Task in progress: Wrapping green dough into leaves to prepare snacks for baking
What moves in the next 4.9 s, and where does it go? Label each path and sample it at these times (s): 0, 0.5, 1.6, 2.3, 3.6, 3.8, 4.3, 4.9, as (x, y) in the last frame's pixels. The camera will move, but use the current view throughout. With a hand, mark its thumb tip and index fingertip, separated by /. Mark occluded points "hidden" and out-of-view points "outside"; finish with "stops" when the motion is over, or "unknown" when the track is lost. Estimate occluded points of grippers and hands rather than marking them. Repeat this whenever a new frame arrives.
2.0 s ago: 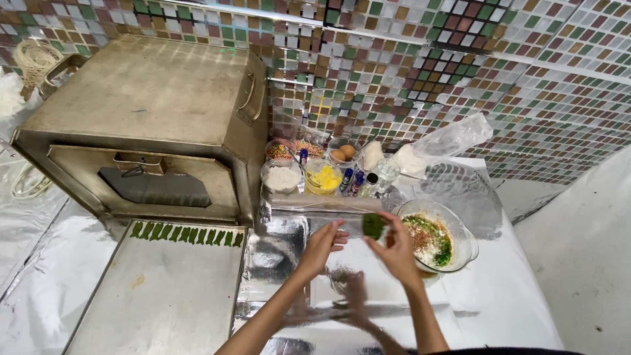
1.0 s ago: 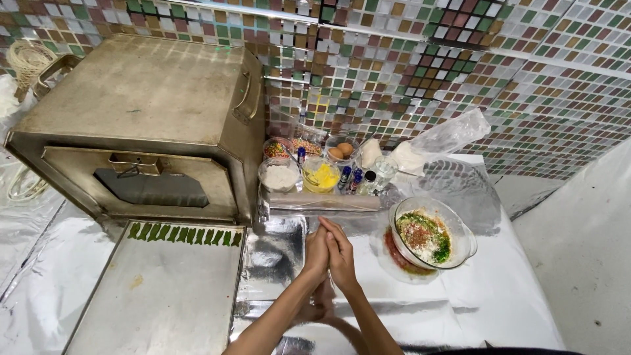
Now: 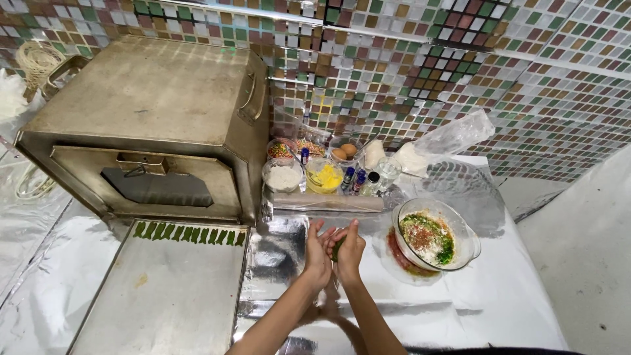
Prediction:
large lump of green dough: (337, 248) (335, 239) (322, 241) (339, 242) stops
left hand: (331, 222)/(339, 236) (334, 220)/(342, 235) (312, 219)/(324, 233) (339, 234)/(334, 219) (334, 242)/(332, 238) stops
right hand: (359, 221)/(337, 241) (349, 221)/(328, 227) (327, 240)/(335, 220) (324, 247)/(333, 223) (329, 251)/(336, 241) (329, 250)/(336, 242) (331, 239)/(337, 241) (340, 244)/(341, 239)

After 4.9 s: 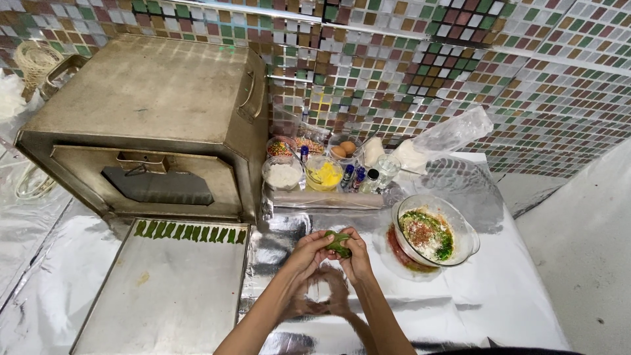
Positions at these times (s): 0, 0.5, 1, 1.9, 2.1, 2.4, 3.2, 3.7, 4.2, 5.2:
large lump of green dough: (339, 245) (338, 240) (342, 238) (380, 231) (398, 221) (421, 217) (419, 230) stops
small piece of green dough: hidden hidden hidden (322, 227) (320, 228) (333, 239) (330, 238) (328, 237) (324, 239) (322, 231)
left hand: (333, 236)/(335, 234) (329, 232)/(331, 230) (331, 229)/(332, 227) (327, 225)/(327, 220) (328, 232)/(330, 224) (331, 240)/(339, 235) (332, 237)/(340, 230) (328, 229)/(335, 223) (309, 219)/(323, 224) (309, 216)/(311, 227)
right hand: (340, 242)/(341, 236) (343, 237)/(345, 233) (349, 237)/(349, 231) (382, 224)/(382, 219) (401, 221)/(402, 211) (418, 224)/(426, 206) (420, 228)/(428, 221) (394, 223)/(393, 220) (319, 241)/(317, 222) (343, 218)/(337, 240)

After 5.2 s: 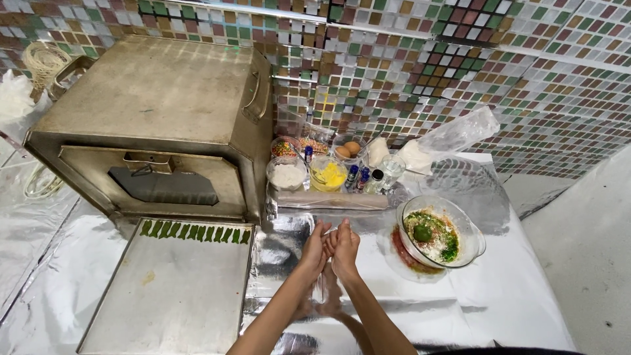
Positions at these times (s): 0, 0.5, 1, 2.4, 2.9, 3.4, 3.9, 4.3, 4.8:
small piece of green dough: (327, 231) (326, 227) (318, 242) (333, 228) (336, 234) (336, 236) (334, 227) stops
left hand: (313, 217)/(315, 227) (308, 220)/(312, 233) (301, 223)/(314, 237) (334, 224)/(335, 220) (335, 228)/(337, 224) (340, 239)/(341, 228) (336, 231)/(334, 221) (332, 228)/(333, 222) (339, 235)/(336, 229)
right hand: (348, 219)/(341, 241) (345, 222)/(320, 213) (342, 235)/(324, 215) (336, 227)/(333, 221) (343, 226)/(336, 230) (340, 226)/(338, 238) (347, 228)/(345, 226) (337, 233)/(335, 237) (341, 234)/(338, 237)

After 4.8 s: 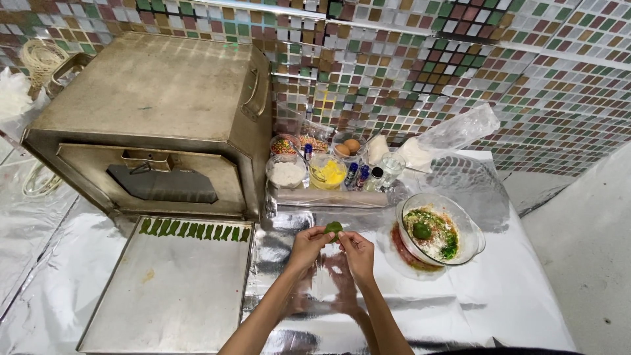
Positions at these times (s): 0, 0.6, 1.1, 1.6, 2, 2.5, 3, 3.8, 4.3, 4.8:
plastic-wrapped rolling pin: (332, 198) (332, 198) (332, 198) (332, 198) (332, 198) (332, 198) (332, 198) (331, 198) (331, 200) (336, 217)
left hand: (338, 234)/(335, 227) (334, 232)/(332, 229) (336, 234)/(334, 231) (338, 232)/(338, 231) (338, 232)/(337, 233) (335, 229)/(334, 226) (336, 226)/(334, 225) (312, 211)/(314, 200) (309, 212)/(312, 196) (322, 227)/(329, 203)
right hand: (340, 232)/(337, 235) (339, 236)/(338, 241) (345, 235)/(341, 240) (346, 234)/(341, 241) (348, 236)/(342, 243) (345, 235)/(344, 240) (347, 230)/(349, 237) (351, 216)/(357, 208) (350, 213)/(350, 192) (350, 235)/(354, 217)

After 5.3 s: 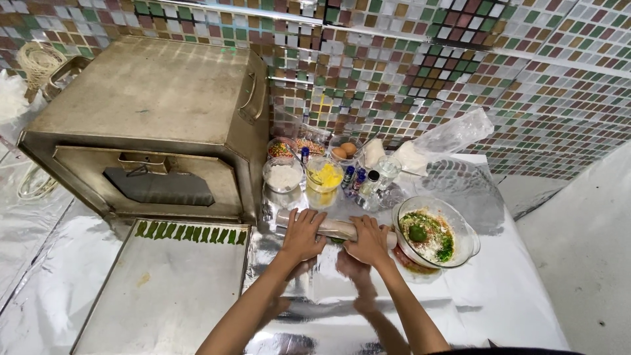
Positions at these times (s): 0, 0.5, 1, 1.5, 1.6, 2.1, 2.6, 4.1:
plastic-wrapped rolling pin: (336, 229) (336, 226) (337, 226) (336, 230) (336, 232) (335, 237) (332, 246) (335, 231)
left hand: (323, 238)/(327, 215) (329, 218)/(323, 203) (331, 216)/(325, 198) (329, 223)/(324, 205) (328, 226)/(323, 207) (325, 237)/(321, 220) (321, 255)/(317, 233) (329, 227)/(321, 206)
right hand: (346, 244)/(349, 221) (344, 217)/(352, 210) (347, 217)/(353, 207) (345, 226)/(354, 211) (345, 229)/(353, 213) (341, 242)/(352, 220) (338, 263)/(352, 235) (344, 221)/(351, 212)

